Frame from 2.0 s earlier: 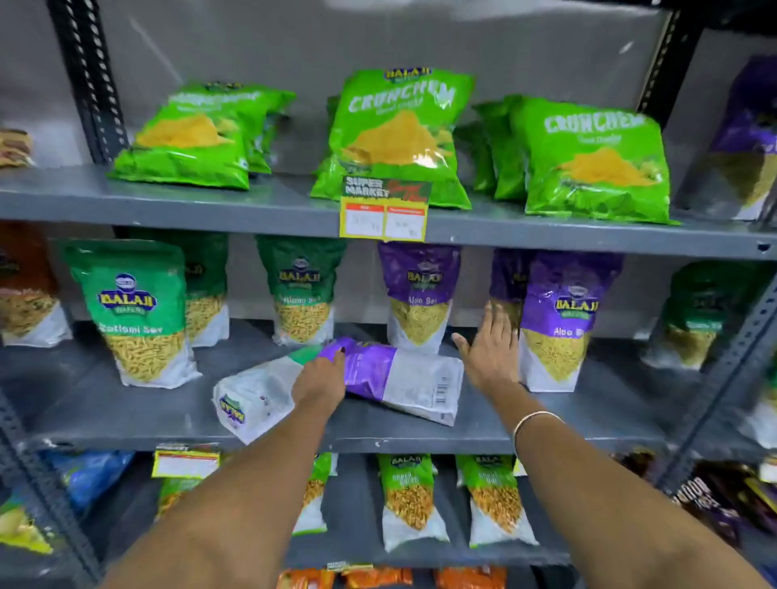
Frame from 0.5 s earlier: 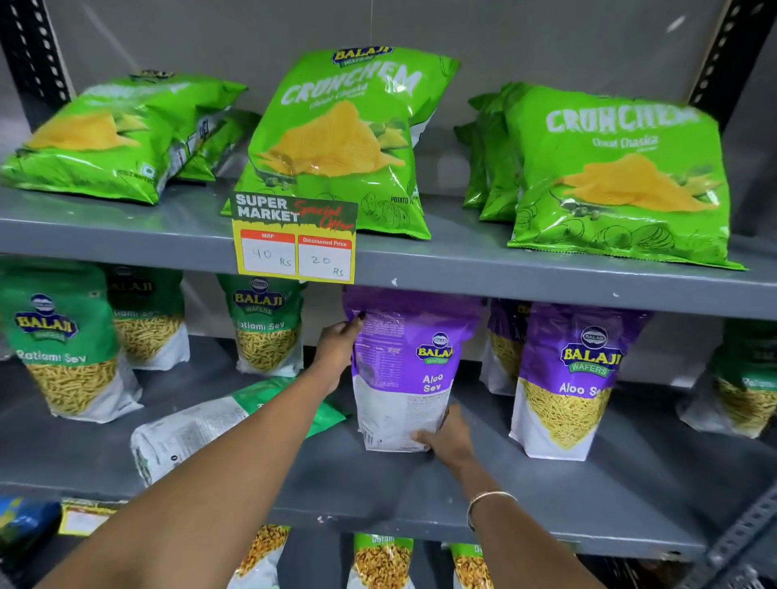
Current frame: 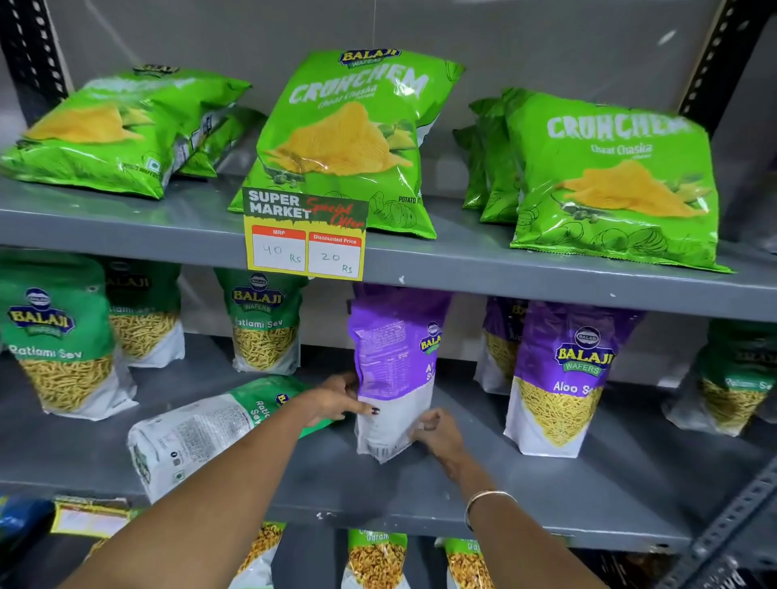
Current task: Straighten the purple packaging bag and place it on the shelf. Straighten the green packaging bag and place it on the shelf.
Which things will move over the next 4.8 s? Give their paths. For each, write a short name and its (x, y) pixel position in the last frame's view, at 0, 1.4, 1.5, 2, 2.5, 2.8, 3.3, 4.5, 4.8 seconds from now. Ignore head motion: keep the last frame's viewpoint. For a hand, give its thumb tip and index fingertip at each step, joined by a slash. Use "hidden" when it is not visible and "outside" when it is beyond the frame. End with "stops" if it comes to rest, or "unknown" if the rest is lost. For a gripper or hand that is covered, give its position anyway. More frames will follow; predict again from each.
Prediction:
green Ratlami Sev pouch: (218, 431) (218, 431) (218, 431) (225, 423) (249, 438) (239, 451) (251, 371) (244, 368) (251, 364)
left hand: (376, 415)/(376, 386) (392, 396)/(351, 372) (397, 398)/(357, 379) (324, 401)/(294, 375) (186, 409)/(191, 411) (176, 438)/(159, 447) (185, 413)/(194, 385) (209, 405)/(201, 381) (219, 404)/(216, 366)
right hand: (410, 439)/(425, 420) (422, 430)/(418, 397) (421, 429)/(418, 393) (426, 443)/(430, 437) (266, 430)/(273, 438) (267, 417)/(259, 425) (259, 349)/(274, 344) (213, 438)/(253, 405) (246, 432)/(275, 391)

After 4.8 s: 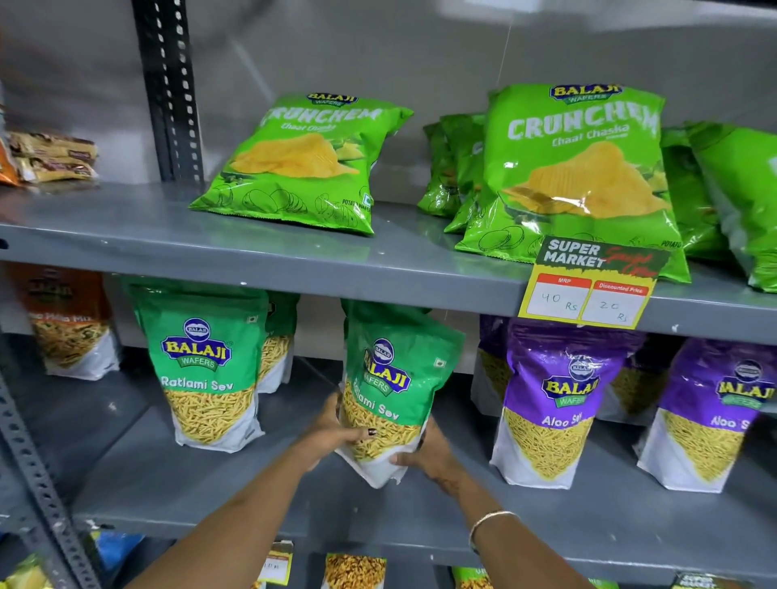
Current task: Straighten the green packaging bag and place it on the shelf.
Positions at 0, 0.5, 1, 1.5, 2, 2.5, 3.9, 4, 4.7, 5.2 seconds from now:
green Ratlami Sev pouch: (391, 395) (392, 388) (396, 383) (396, 383) (396, 383) (396, 383) (391, 389) (389, 397) (393, 417) (392, 422)
green Ratlami Sev pouch: (203, 364) (203, 364) (209, 360) (218, 370) (204, 403) (200, 410) (167, 410) stops
left hand: (369, 438)/(347, 395) (364, 433)/(341, 417) (211, 428)/(184, 432) (188, 424)/(180, 408) (164, 463)/(150, 453) (153, 479)/(142, 463) (370, 442)/(349, 413) (371, 451)/(349, 422) (372, 483)/(349, 450) (370, 486)/(347, 453)
right hand: (396, 468)/(409, 422) (395, 450)/(415, 420) (305, 472)/(341, 480) (211, 425)/(250, 404) (189, 465)/(239, 433) (180, 476)/(236, 439) (395, 451)/(418, 419) (397, 459)/(419, 424) (400, 486)/(427, 442) (401, 490)/(428, 445)

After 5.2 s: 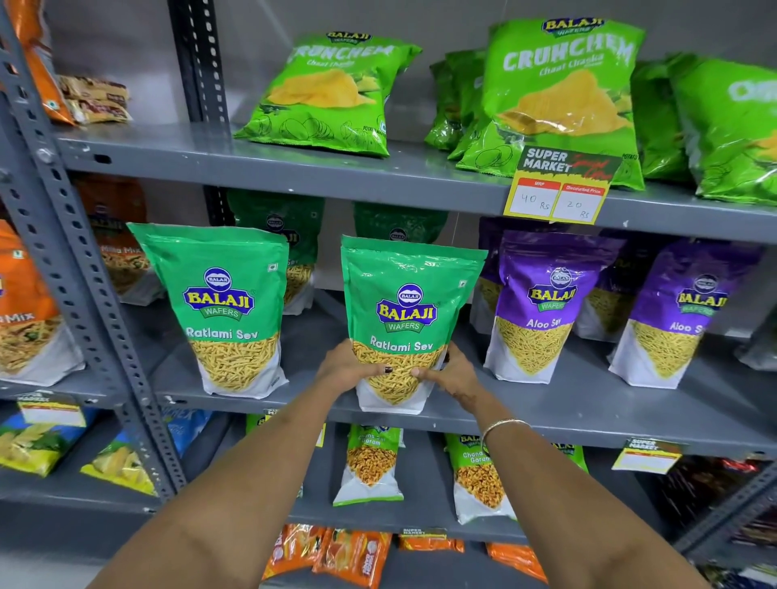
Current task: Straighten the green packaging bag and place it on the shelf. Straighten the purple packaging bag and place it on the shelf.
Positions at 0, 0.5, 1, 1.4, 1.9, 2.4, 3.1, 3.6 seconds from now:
purple Aloo Sev pouch: (543, 308) (543, 308) (537, 307) (550, 326) (563, 337) stops
purple Aloo Sev pouch: (677, 313) (677, 313) (677, 313) (677, 313) (677, 313) (677, 313) (653, 322) (669, 337)
left hand: (387, 368)/(367, 349) (413, 403)/(388, 412) (528, 362)/(498, 346) (538, 375)/(508, 356) (564, 389)/(513, 371) (556, 419)/(532, 434) (657, 351)/(619, 333) (683, 387)/(653, 367)
right hand: (411, 371)/(433, 344) (480, 380)/(514, 368) (549, 363)/(553, 338) (559, 379)/(558, 351) (570, 396)/(570, 369) (593, 393)/(611, 369) (680, 373)/(683, 346) (703, 396)/(693, 372)

